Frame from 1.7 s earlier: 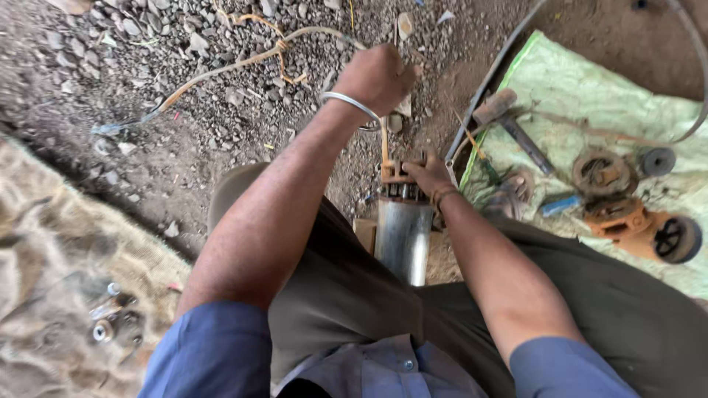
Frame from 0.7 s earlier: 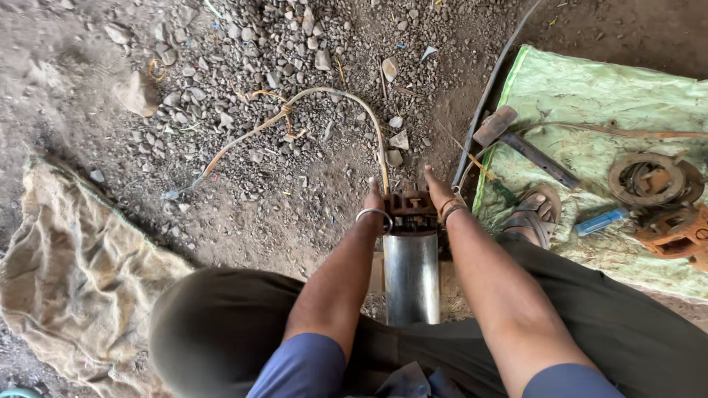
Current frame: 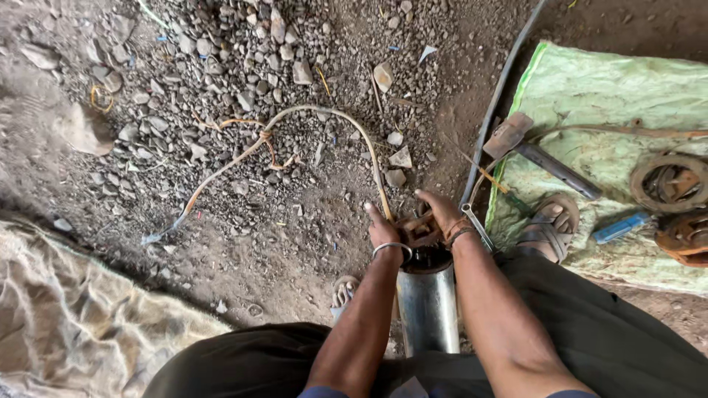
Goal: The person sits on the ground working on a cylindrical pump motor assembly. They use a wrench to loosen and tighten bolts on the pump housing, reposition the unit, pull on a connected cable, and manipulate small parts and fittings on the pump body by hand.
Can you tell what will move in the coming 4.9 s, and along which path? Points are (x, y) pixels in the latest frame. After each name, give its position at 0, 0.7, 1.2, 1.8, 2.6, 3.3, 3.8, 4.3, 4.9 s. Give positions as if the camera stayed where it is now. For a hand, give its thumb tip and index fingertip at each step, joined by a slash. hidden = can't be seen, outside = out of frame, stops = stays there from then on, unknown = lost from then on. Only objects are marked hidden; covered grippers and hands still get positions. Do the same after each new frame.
rusty cast-iron pump bracket: (419, 230) (423, 231) (411, 231) (415, 234) (415, 227) (406, 235) (401, 230) stops
beige motor cable with orange string: (301, 108) (301, 108) (301, 108) (301, 108) (302, 99) (257, 154) (335, 115) (362, 81) (362, 81)
left hand: (364, 203)/(390, 213) (369, 201)/(387, 208) (365, 186)/(390, 206) (370, 200)/(399, 205) (383, 169)/(389, 185) (200, 172)/(211, 125) (331, 6)/(332, 21) (359, 218)/(342, 226) (340, 240)/(340, 241)
right hand: (418, 189)/(420, 198) (433, 187)/(427, 210) (418, 176)/(430, 215) (422, 189)/(432, 215) (396, 194)/(411, 188) (395, 244)/(409, 225) (388, 239)/(405, 221) (387, 236)/(409, 219) (383, 238)/(414, 215)

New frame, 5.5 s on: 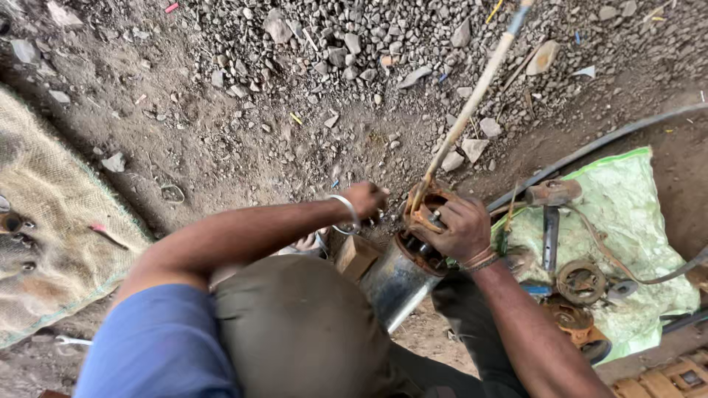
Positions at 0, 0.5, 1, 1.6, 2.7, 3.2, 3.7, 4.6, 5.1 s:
rusty cast-iron pump bracket: (434, 210) (432, 209) (431, 211) (436, 211) (443, 209) (478, 177) (483, 66) (473, 60) (473, 60)
beige motor cable with orange string: (511, 31) (511, 31) (511, 31) (595, 170) (431, 111) stops
left hand: (389, 191)/(384, 211) (414, 176)/(412, 212) (410, 181)/(404, 214) (416, 181)/(421, 210) (420, 175)/(420, 205) (460, 135)/(456, 170) (440, 17)/(441, 52) (407, 214)/(405, 213) (417, 215)/(417, 217)
right hand: (412, 222)/(436, 214) (411, 218)/(435, 212) (431, 212)/(445, 197) (550, 169)/(519, 199) (485, 182)/(463, 188) (516, 153)/(504, 158) (559, 58)/(536, 61) (436, 234)/(438, 225) (427, 231)/(427, 222)

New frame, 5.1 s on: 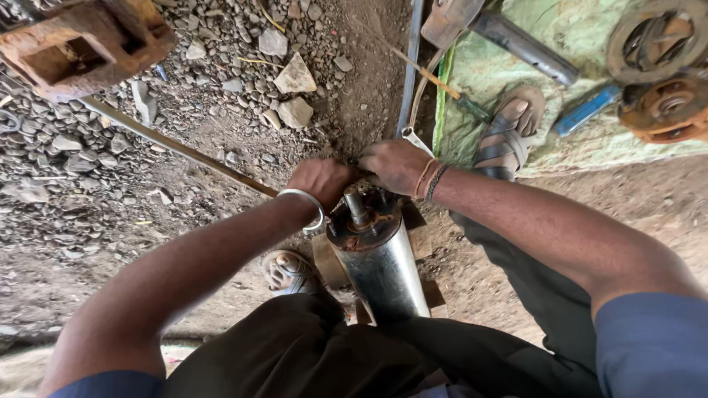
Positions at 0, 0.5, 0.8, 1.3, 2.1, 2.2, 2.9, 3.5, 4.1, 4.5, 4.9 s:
small rusty orange fitting: hidden hidden hidden (372, 153) (291, 170) (278, 175) (212, 184) (259, 183) (220, 264) (211, 382) outside
handful of small metal nuts: hidden hidden hidden hidden (271, 169) (265, 171) (210, 200) (241, 201) hidden hidden hidden
left hand: (340, 180)/(348, 178) (323, 163)/(322, 168) (337, 170)/(347, 163) (342, 171)/(339, 176) (297, 172)/(287, 162) (286, 174)/(285, 152) (143, 170)/(232, 147) (232, 181)/(242, 172) (212, 273)/(222, 257) (217, 343)/(228, 329) (192, 369)/(203, 354)
right hand: (372, 180)/(367, 170) (361, 185)/(364, 173) (366, 183)/(369, 171) (377, 163)/(385, 155) (299, 189)/(286, 146) (288, 194)/(271, 150) (304, 126)/(308, 119) (353, 171)/(359, 158) (474, 345)/(470, 322) outside outside

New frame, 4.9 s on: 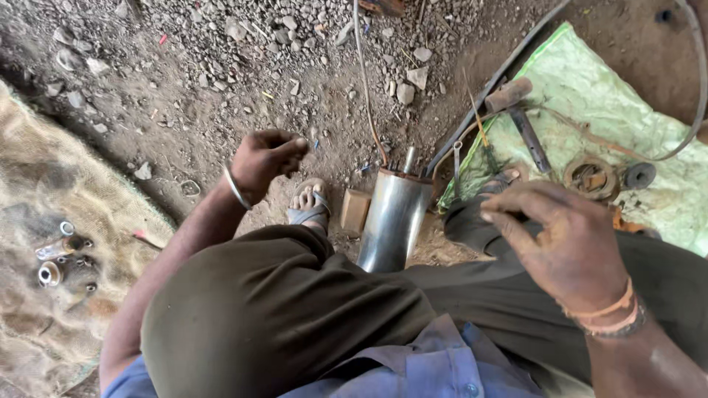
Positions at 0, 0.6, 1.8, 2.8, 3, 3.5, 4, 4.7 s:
small rusty orange fitting: (357, 143) (357, 255) hidden hidden hidden (478, 195) (489, 207) (492, 202)
handful of small metal nuts: hidden hidden hidden (377, 142) (384, 156) (400, 190) (416, 221) (418, 214)
left hand: (299, 145)/(302, 149) (308, 271)/(326, 255) (360, 206)/(368, 182) (339, 109)/(400, 108) (372, 133)/(402, 128) (453, 218)/(461, 204) (463, 224)/(473, 211) (396, 182)/(465, 186)
right hand: (489, 219)/(492, 203) (511, 228)/(509, 212) (501, 117)/(503, 111) (415, 126)/(417, 120) (435, 113)/(434, 106) (501, 201)/(499, 177) (515, 211)/(517, 187) (509, 217)/(518, 185)

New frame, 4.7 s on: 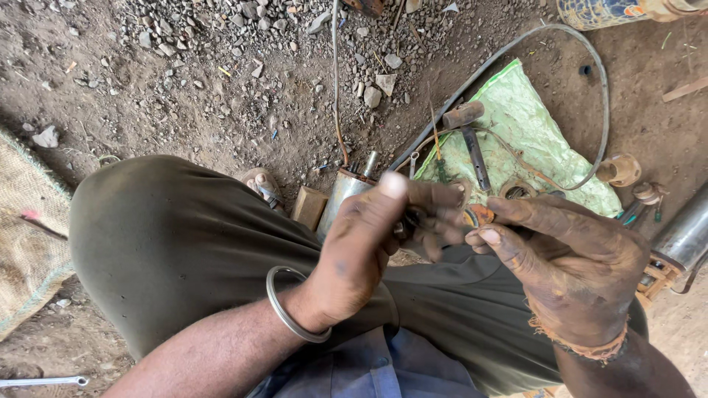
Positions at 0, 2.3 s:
left hand: (395, 186)/(456, 197) outside
right hand: (492, 232)/(505, 202) (561, 234)/(567, 203)

